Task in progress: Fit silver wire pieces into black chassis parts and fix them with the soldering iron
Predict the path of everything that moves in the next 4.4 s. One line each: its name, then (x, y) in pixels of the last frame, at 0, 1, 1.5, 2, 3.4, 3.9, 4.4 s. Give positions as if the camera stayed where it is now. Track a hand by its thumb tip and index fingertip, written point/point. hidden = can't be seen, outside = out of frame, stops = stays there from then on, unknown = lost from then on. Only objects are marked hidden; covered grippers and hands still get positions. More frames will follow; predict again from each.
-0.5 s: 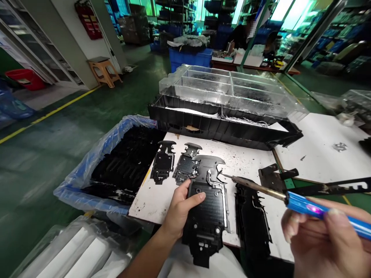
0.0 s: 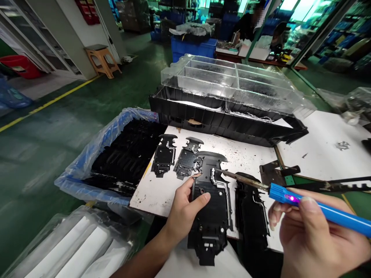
blue soldering iron: (285, 195) (302, 209) (291, 206) (292, 206) hidden (305, 226) (306, 229)
left hand: (212, 192)/(210, 182) (211, 197)/(209, 184) (213, 200)/(208, 182) (214, 201)/(209, 184) (209, 196)/(207, 185) (205, 191)/(200, 177) (205, 193)/(200, 178)
right hand: (301, 199)/(301, 191) (333, 219)/(318, 209) (315, 214)/(307, 203) (314, 214)/(304, 204) unknown

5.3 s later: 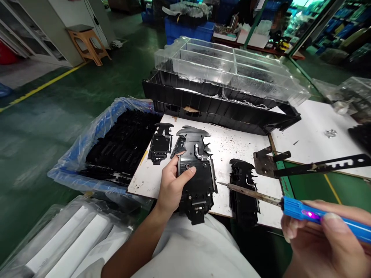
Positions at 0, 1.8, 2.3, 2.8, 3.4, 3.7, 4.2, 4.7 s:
blue soldering iron: hidden hidden hidden outside (322, 196) (309, 190) (303, 187) (302, 187)
black plastic chassis plate: (196, 178) (201, 147) (204, 143) stops
black plastic chassis plate: (244, 194) (244, 194) (248, 193) (239, 181) (230, 202) (225, 199) (221, 199) (220, 198)
left hand: (197, 166)/(193, 154) (200, 140)/(198, 138) (251, 186)/(236, 185) (247, 166)/(233, 170) (233, 174)/(227, 180) (227, 173)/(217, 181) (223, 173)/(216, 181) (221, 172)/(214, 181)

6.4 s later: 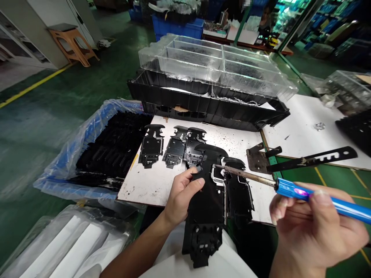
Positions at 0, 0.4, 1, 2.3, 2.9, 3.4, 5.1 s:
blue soldering iron: (288, 188) (285, 187) (289, 195) (271, 192) (275, 200) (266, 201) hidden
black plastic chassis plate: (206, 204) (205, 203) (198, 193) (185, 188) (180, 183) (178, 182) (185, 151)
left hand: (206, 177)/(198, 188) (203, 177)/(196, 187) (194, 167)/(190, 175) (179, 163)/(176, 169) (172, 159)/(169, 159) (169, 159)/(167, 158) (240, 190)/(226, 188)
right hand: (314, 195)/(298, 186) (310, 192)/(295, 184) (320, 203)/(306, 194) (294, 194)/(286, 185) (301, 205)/(291, 195) (287, 204)/(283, 194) unknown

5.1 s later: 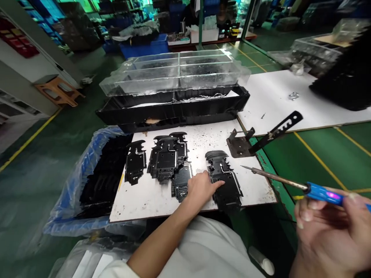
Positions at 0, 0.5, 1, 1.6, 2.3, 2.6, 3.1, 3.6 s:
blue soldering iron: hidden (319, 185) (238, 170) (220, 171) (221, 176) (223, 177) (226, 180) (226, 181)
black plastic chassis plate: (224, 181) (193, 173) (154, 202) (131, 214) (122, 223) (121, 227) (115, 233) (112, 235)
left hand: (224, 182)/(210, 184) (190, 159)/(187, 164) (169, 178)/(167, 188) (161, 186)/(159, 197) (159, 190)/(156, 203) (159, 192)/(157, 204) (158, 193)/(155, 205) (158, 194)/(155, 207)

